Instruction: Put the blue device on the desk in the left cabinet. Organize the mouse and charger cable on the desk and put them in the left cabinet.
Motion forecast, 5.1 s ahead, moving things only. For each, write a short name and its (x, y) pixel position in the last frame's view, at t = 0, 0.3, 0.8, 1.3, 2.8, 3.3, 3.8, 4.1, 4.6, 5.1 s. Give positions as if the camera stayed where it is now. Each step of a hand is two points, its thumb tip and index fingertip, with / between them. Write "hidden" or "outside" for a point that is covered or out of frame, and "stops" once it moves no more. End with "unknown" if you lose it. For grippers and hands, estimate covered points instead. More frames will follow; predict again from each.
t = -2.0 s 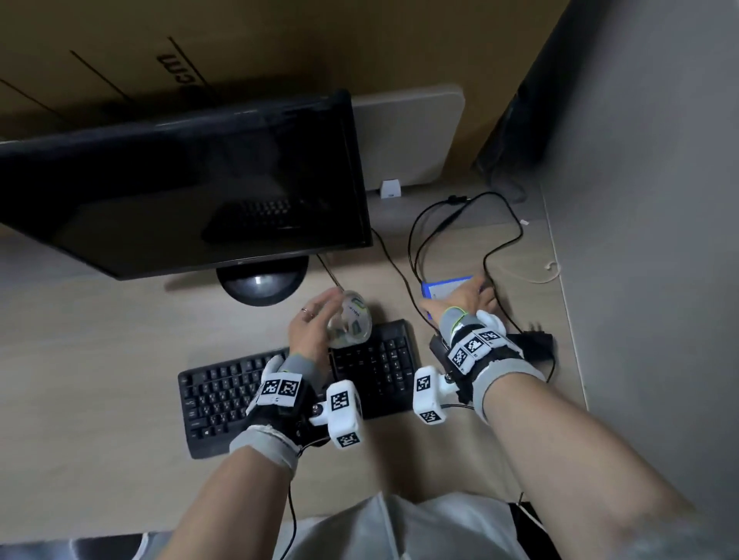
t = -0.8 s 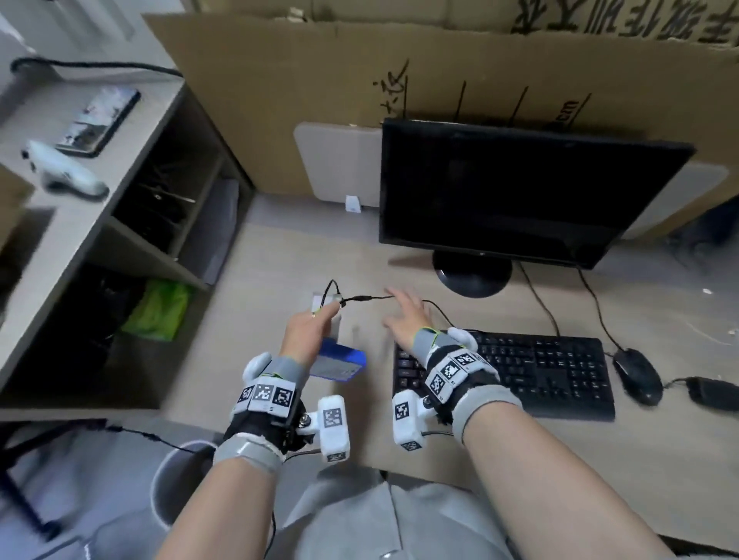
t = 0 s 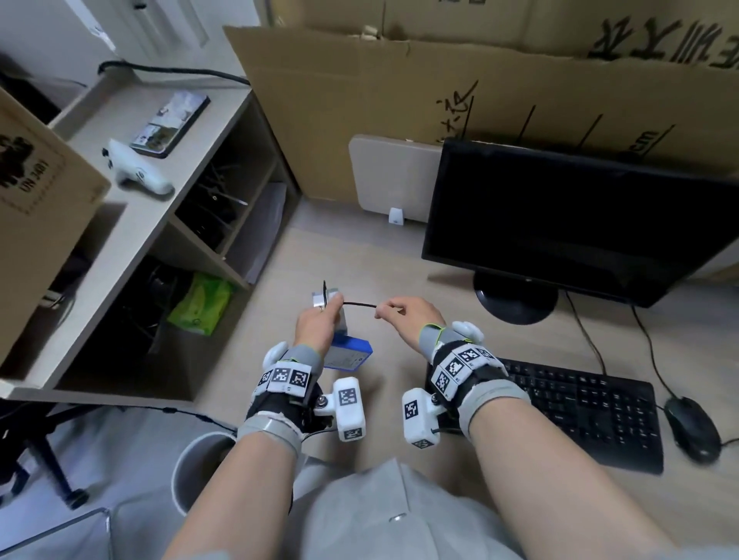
blue battery pack with short cables: (348, 352) (330, 335) (327, 349) (274, 312) (171, 364) (170, 349) stops
clear tape roll: (330, 309) (315, 297) (297, 318) (268, 348) hidden (184, 357) stops
left hand: (342, 293)/(340, 317) (318, 274)/(316, 302) (292, 291)/(297, 304) (262, 344)/(269, 347) (186, 369)/(198, 369) (184, 361)/(197, 370) (196, 365)/(192, 367) (201, 356)/(198, 354) (315, 328)/(319, 324) (490, 345)/(495, 342)
right hand: (378, 310)/(378, 317) (374, 300)/(393, 284) (321, 356)/(333, 351) (276, 319)/(284, 297) (159, 353)/(183, 342) (200, 298)/(188, 302) (183, 301)/(196, 292) (214, 308)/(225, 298) (360, 333)/(361, 325) (569, 429)/(559, 424)

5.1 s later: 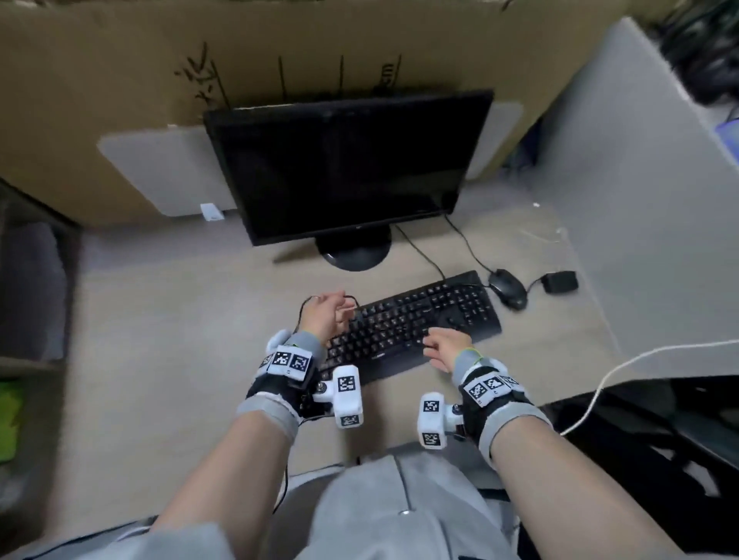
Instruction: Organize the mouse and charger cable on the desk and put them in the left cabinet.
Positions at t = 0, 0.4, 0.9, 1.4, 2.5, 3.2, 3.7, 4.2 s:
black charger with cable: (560, 282) (560, 282) (560, 277) (557, 279) (339, 244) (359, 219) (377, 205) (432, 224)
left hand: (340, 301)/(344, 296) (433, 272)/(429, 273) (502, 259)/(501, 260) (496, 258)/(489, 261) (366, 241)/(375, 245) (357, 210)/(399, 217) (374, 173)/(406, 192) (413, 183)/(445, 251)
right hand: (429, 336)/(422, 336) (507, 312)/(502, 302) (580, 279)/(570, 262) (556, 283)/(558, 273) (378, 280)/(372, 293) (446, 193)/(458, 222) (426, 214)/(410, 225) (441, 170)/(454, 203)

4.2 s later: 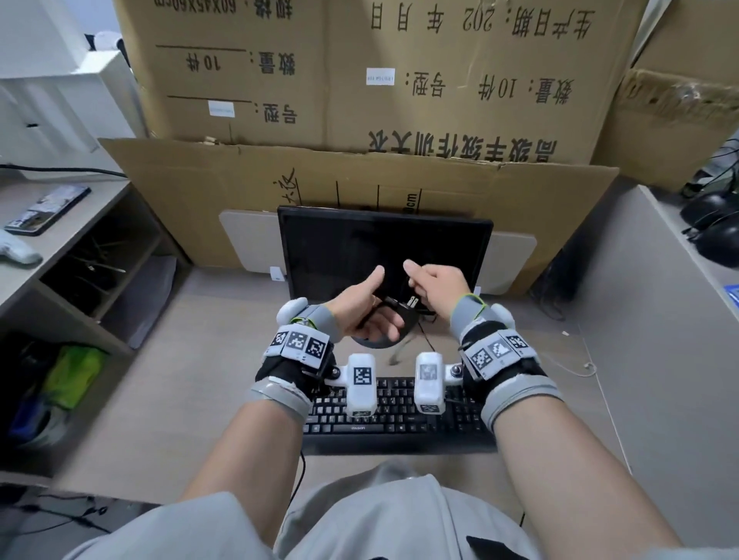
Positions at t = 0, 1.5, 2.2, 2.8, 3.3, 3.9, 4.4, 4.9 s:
black charger with cable: (395, 303) (366, 275) (390, 287) (386, 320) (380, 309) (383, 337) (392, 328) (401, 290)
left hand: (382, 268)/(398, 324) (346, 227)/(385, 266) (387, 241)/(387, 305) (381, 247)/(375, 302) (388, 252)/(365, 245) (395, 269)/(379, 249) (383, 282)/(383, 248) (379, 266)/(390, 273)
right hand: (407, 264)/(412, 289) (379, 292)/(373, 324) (398, 279)/(394, 275) (386, 301)/(386, 302) (384, 293)/(376, 288) (371, 323)/(369, 310) (382, 305)/(383, 307) (410, 265)/(407, 266)

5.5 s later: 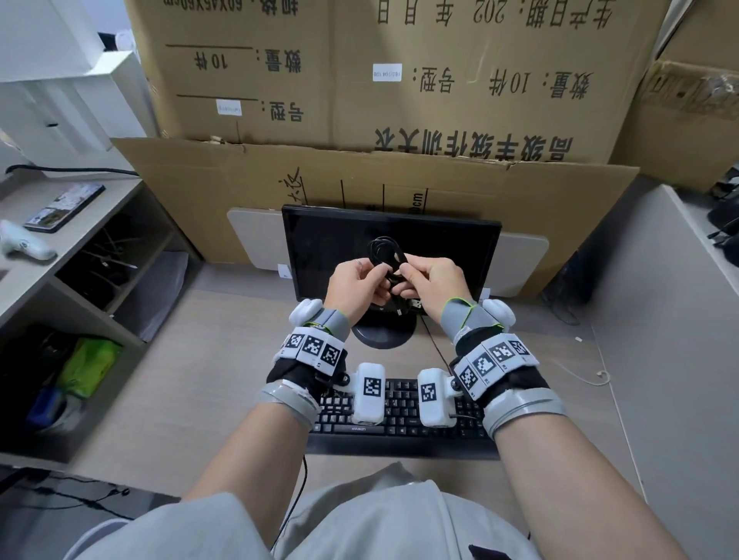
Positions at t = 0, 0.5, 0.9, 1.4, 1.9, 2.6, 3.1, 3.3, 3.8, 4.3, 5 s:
black charger with cable: (393, 289) (390, 291) (394, 294) (405, 318) (404, 311) (414, 328) (460, 345) (499, 346) (518, 350) (515, 344) (468, 356)
white zip tie: (591, 381) (591, 381) (591, 381) (591, 381) (591, 381) (591, 381) (591, 381) (591, 381) (591, 381) (543, 366) (453, 301)
left hand: (386, 267)/(386, 282) (387, 253)/(385, 279) (381, 261)/(379, 285) (409, 286)/(404, 293) (411, 284)/(409, 297) (417, 282)/(424, 298) (463, 284)/(472, 306) (494, 298)/(504, 311) (514, 319)/(522, 328) (512, 313)/(521, 324) (464, 314)/(469, 314)
right hand: (405, 267)/(395, 260) (385, 270)/(381, 263) (414, 247)/(407, 255) (408, 273)/(405, 269) (416, 263)/(417, 256) (423, 264)/(412, 258) (474, 284)/(465, 278) (507, 296)/(498, 289) (555, 362)/(562, 362) (542, 370)/(546, 365) (489, 326)/(492, 317)

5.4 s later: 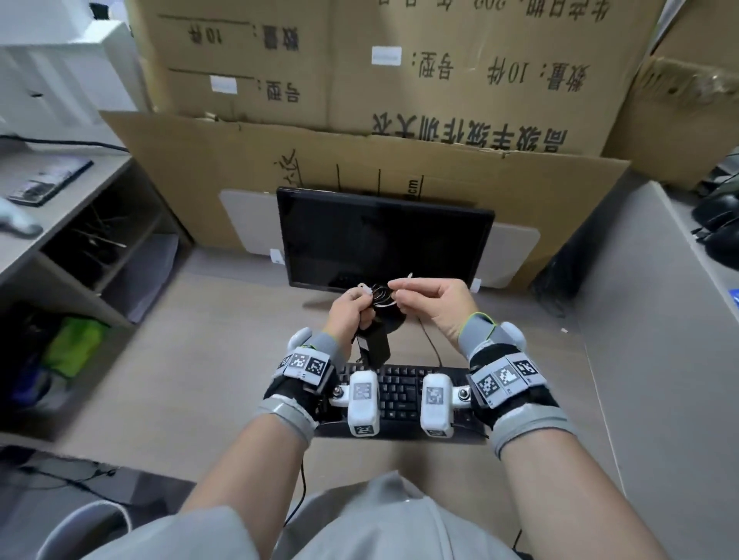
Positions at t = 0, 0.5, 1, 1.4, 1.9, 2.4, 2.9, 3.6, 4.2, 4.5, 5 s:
black charger with cable: (374, 341) (314, 340) (334, 330) (352, 331) (359, 339) (349, 327) (275, 320) (183, 333) (154, 339) (101, 337) (100, 317)
white zip tie: (383, 289) (336, 315) (358, 305) (377, 298) (367, 272) (345, 271) (281, 293) (164, 294) (135, 324) (71, 333) (34, 333)
left hand: (370, 297)/(374, 299) (325, 294)/(325, 306) (345, 279)/(355, 291) (371, 282)/(384, 292) (370, 293)/(383, 291) (344, 278)/(335, 287) (266, 274)/(269, 290) (143, 291)/(147, 293) (110, 336)/(121, 333) (57, 353)/(70, 353) (82, 318)/(91, 329)
right hand: (400, 297)/(396, 287) (325, 302)/(334, 302) (345, 285)/(351, 287) (368, 270)/(372, 276) (354, 243)/(356, 247) (330, 250)/(329, 255) (275, 269)/(275, 275) (176, 274)/(181, 296) (146, 334)/(161, 342) (104, 340)/(105, 341) (90, 304)/(95, 311)

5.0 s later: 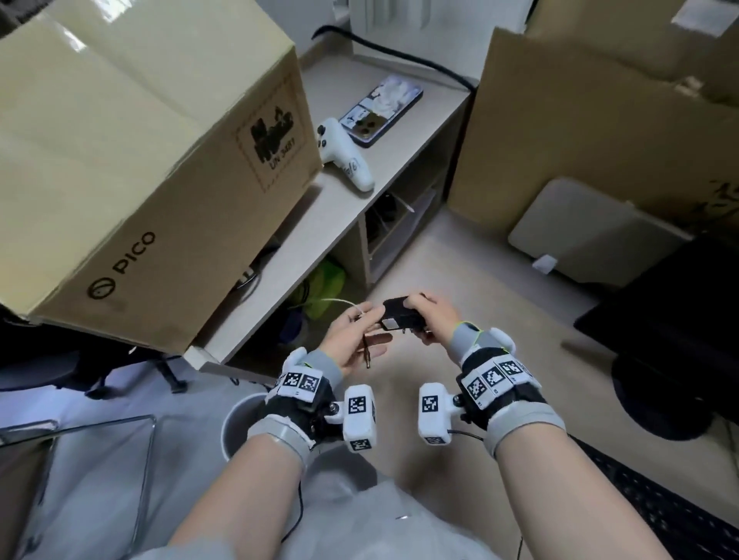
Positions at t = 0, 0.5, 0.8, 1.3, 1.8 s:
black charger with cable: (400, 314) (440, 291) (439, 279) (464, 216) hidden
white zip tie: (330, 301) (380, 234) (393, 215) (435, 158) hidden
left hand: (382, 308)/(371, 309) (423, 272)/(427, 274) (419, 262)/(428, 263) (432, 213)/(437, 218) (407, 229)/(406, 238)
right hand: (405, 304)/(404, 311) (450, 274)/(449, 285) (437, 305)/(436, 264) (464, 218)/(462, 218) (413, 193)/(415, 197)

